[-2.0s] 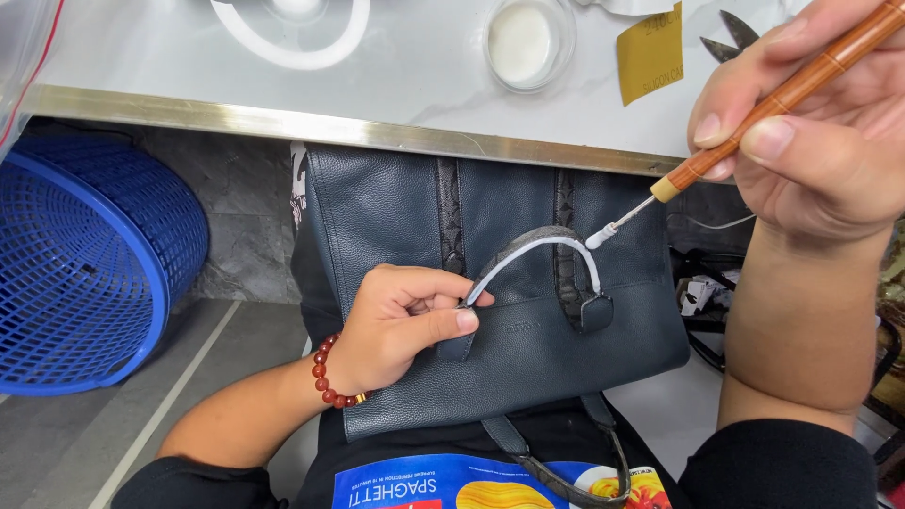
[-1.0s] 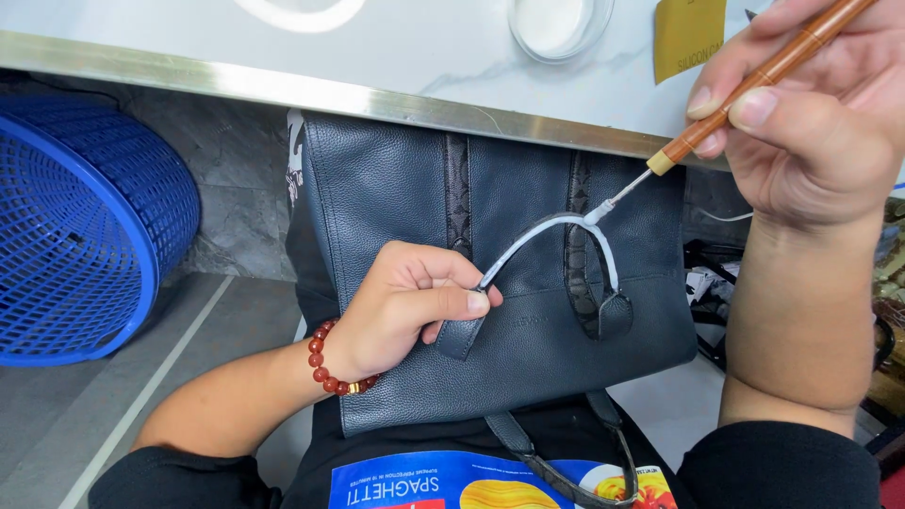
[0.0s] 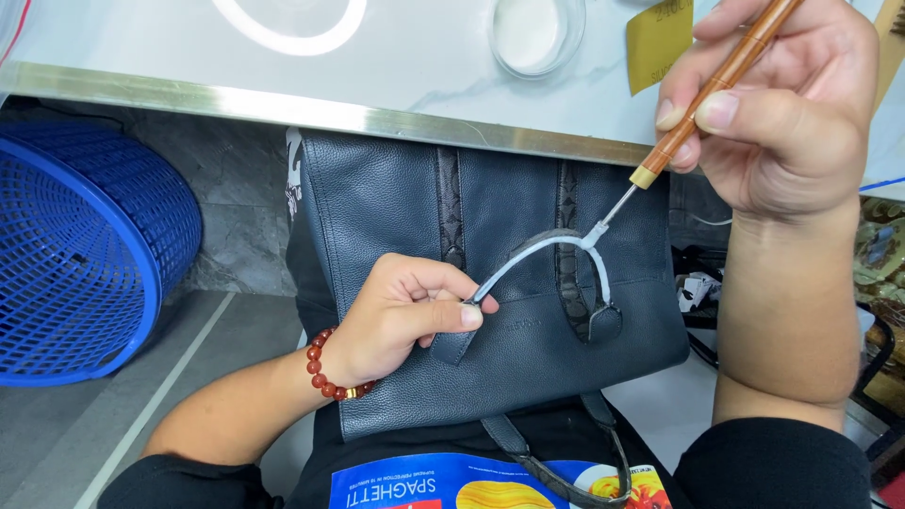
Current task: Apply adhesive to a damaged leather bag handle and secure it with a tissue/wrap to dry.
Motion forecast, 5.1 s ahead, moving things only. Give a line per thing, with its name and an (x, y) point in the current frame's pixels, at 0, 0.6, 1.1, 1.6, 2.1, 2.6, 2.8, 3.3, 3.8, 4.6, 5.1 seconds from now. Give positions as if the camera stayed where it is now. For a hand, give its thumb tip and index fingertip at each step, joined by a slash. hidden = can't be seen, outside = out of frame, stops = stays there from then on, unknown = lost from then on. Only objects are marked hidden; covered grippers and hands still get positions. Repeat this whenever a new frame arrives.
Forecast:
wooden-handled glue applicator: (696, 110) (696, 109) (681, 107) (648, 107) (648, 112) (633, 113) (656, 110) (679, 109) (786, 283) (585, 353) (581, 346)
right hand: (715, 95)/(707, 41) (715, 92)/(703, 36) (698, 91)/(684, 27) (658, 90)/(646, 28) (654, 96)/(641, 31) (642, 99)/(624, 28) (663, 93)/(647, 30) (707, 81)/(693, 27) (845, 308)/(893, 283) (567, 363)/(608, 385) (566, 360)/(600, 378)

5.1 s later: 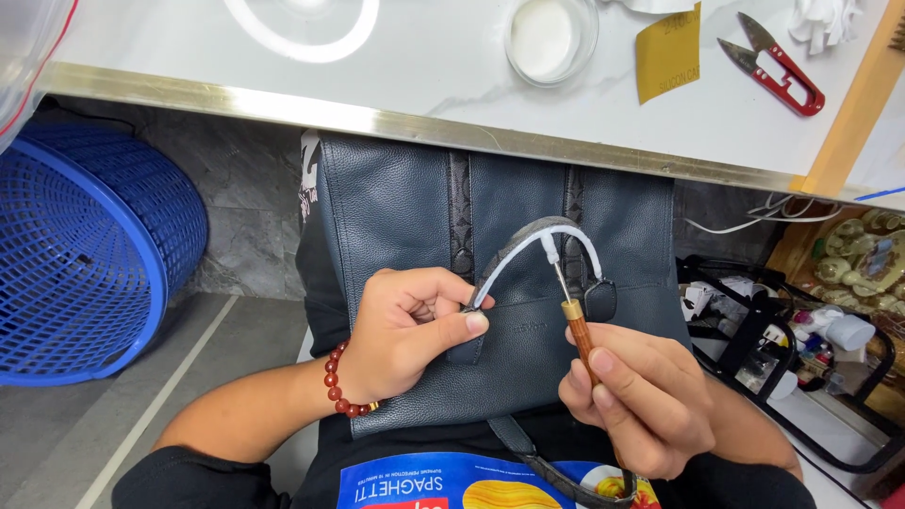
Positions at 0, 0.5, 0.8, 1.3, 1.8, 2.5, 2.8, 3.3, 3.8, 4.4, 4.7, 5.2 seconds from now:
wooden-handled glue applicator: (587, 351) (598, 352) (588, 355) (568, 364) (581, 360) (580, 360) (580, 360) (571, 369) (567, 379) (567, 389) (592, 401) (623, 366)
right hand: (572, 364)/(605, 381) (580, 363)/(620, 383) (570, 366)/(606, 384) (553, 384)/(591, 399) (567, 386)/(605, 400) (565, 381)/(601, 394) (564, 380)/(599, 394) (558, 386)/(593, 400) (559, 392)/(600, 409) (556, 409)/(594, 424) (594, 413)/(628, 410) (630, 377)/(660, 358)

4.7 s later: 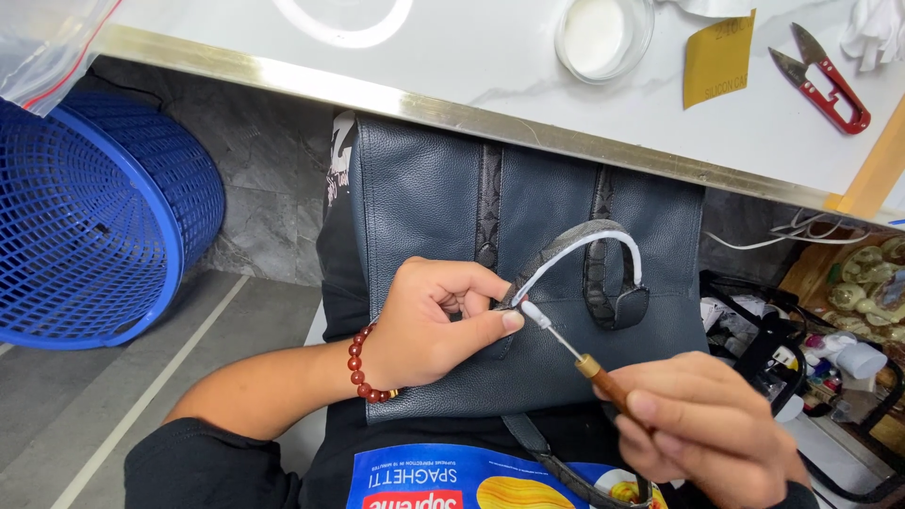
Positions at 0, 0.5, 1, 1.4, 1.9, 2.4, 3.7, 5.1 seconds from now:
wooden-handled glue applicator: (624, 400) (654, 368) (656, 363) (668, 362) (622, 377) (605, 386) (632, 352) (620, 359)
right hand: (624, 413)/(662, 411) (662, 378)/(693, 362) (669, 370)/(695, 356) (687, 375)/(716, 354) (609, 391)/(669, 393) (594, 394)/(644, 402) (647, 376)/(679, 359) (626, 379)/(667, 364)

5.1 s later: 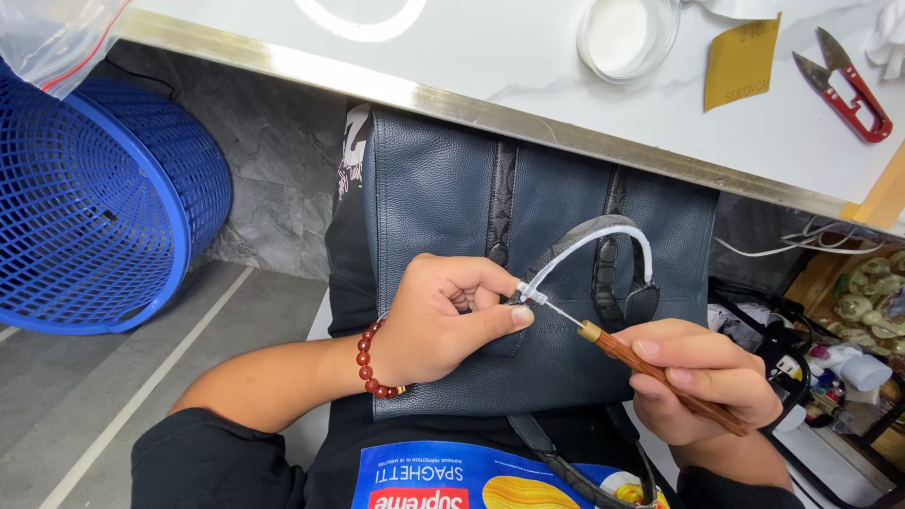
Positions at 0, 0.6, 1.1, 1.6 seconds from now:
wooden-handled glue applicator: (631, 359) (808, 172) (749, 86) (779, 75)
right hand: (636, 379)/(679, 365) (848, 165)/(850, 179) (759, 53)/(771, 90) (831, 35)/(810, 103)

